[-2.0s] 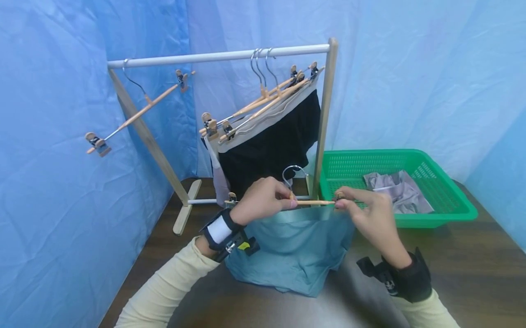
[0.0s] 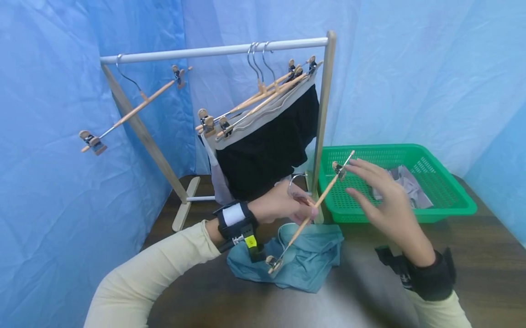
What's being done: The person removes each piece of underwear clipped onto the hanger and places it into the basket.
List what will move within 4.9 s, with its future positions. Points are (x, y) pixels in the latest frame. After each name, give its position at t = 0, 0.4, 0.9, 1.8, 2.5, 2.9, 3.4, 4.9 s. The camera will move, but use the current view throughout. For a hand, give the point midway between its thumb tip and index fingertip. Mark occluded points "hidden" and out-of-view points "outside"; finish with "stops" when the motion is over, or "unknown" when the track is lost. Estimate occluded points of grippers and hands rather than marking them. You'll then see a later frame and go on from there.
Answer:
wooden clip hanger: (314, 209) (312, 196) (312, 191) (317, 197) (317, 196) (317, 195) (318, 194) (267, 176)
teal underwear: (292, 258) (291, 258) (284, 262) (282, 264) (281, 264) (281, 265) (281, 273) (281, 273)
left hand: (313, 213) (312, 199) (313, 188) (319, 195) (318, 196) (318, 194) (319, 192) (266, 170)
right hand: (343, 180) (323, 209) (293, 248) (287, 261) (279, 260) (279, 258) (279, 257) (276, 244)

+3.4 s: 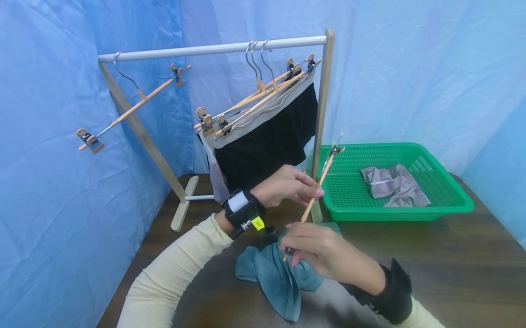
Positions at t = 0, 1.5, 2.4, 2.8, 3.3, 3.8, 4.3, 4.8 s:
wooden clip hanger: (316, 193) (265, 175) (257, 172) (256, 172) (259, 173) (253, 171) (248, 171) (244, 169)
teal underwear: (279, 273) (279, 273) (285, 262) (286, 260) (299, 242) (325, 187) (353, 161) (361, 162)
left hand: (317, 191) (265, 169) (257, 169) (257, 170) (260, 170) (254, 169) (249, 168) (245, 167)
right hand: (278, 255) (275, 242) (286, 262) (286, 258) (291, 227) (326, 163) (354, 136) (362, 139)

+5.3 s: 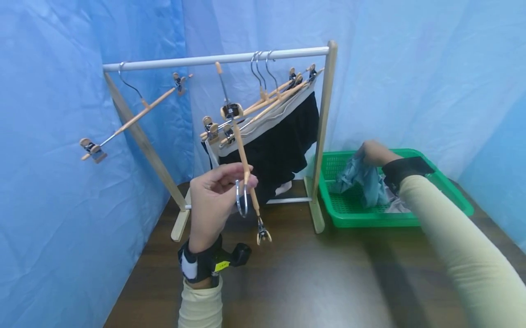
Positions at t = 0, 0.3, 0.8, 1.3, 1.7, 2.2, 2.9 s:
wooden clip hanger: (247, 175) (247, 174) (246, 174) (250, 175) (249, 175) (238, 168) hidden
teal underwear: (359, 178) (358, 184) (358, 188) stops
left hand: (248, 174) (247, 173) (247, 173) (251, 173) (250, 173) (240, 166) unknown
right hand: (359, 158) (360, 165) (360, 173) (357, 170) (341, 148) (320, 122) unknown

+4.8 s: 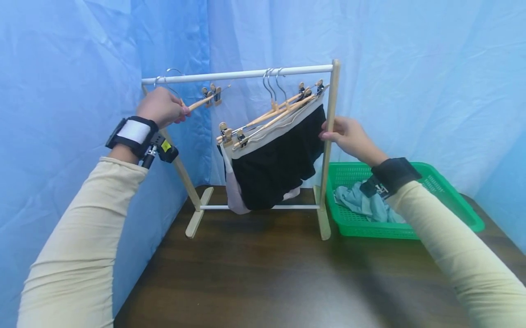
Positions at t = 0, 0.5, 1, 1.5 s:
left hand: (188, 113) (190, 117) (184, 116) (195, 92)

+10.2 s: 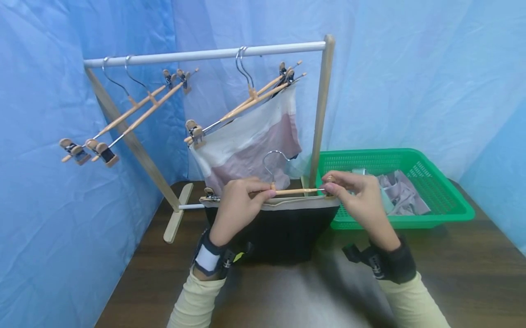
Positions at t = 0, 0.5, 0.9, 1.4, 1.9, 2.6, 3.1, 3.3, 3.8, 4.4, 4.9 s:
wooden clip hanger: (273, 191) (274, 192) (274, 192) (274, 192) (277, 193) (277, 193) (278, 192) (279, 192) (280, 191) (281, 208) (286, 202)
black underwear with grey waistband: (276, 228) (277, 228) (277, 228) (278, 228) (281, 230) (279, 232) (274, 236) (274, 240) (272, 243) (266, 250) (265, 252)
left hand: (273, 190) (273, 191) (274, 191) (274, 191) (276, 192) (277, 192) (278, 190) (278, 191) (279, 191) (277, 213) (283, 209)
right hand: (321, 181) (321, 181) (322, 182) (323, 182) (326, 183) (328, 182) (327, 181) (327, 181) (328, 179) (323, 185) (331, 161)

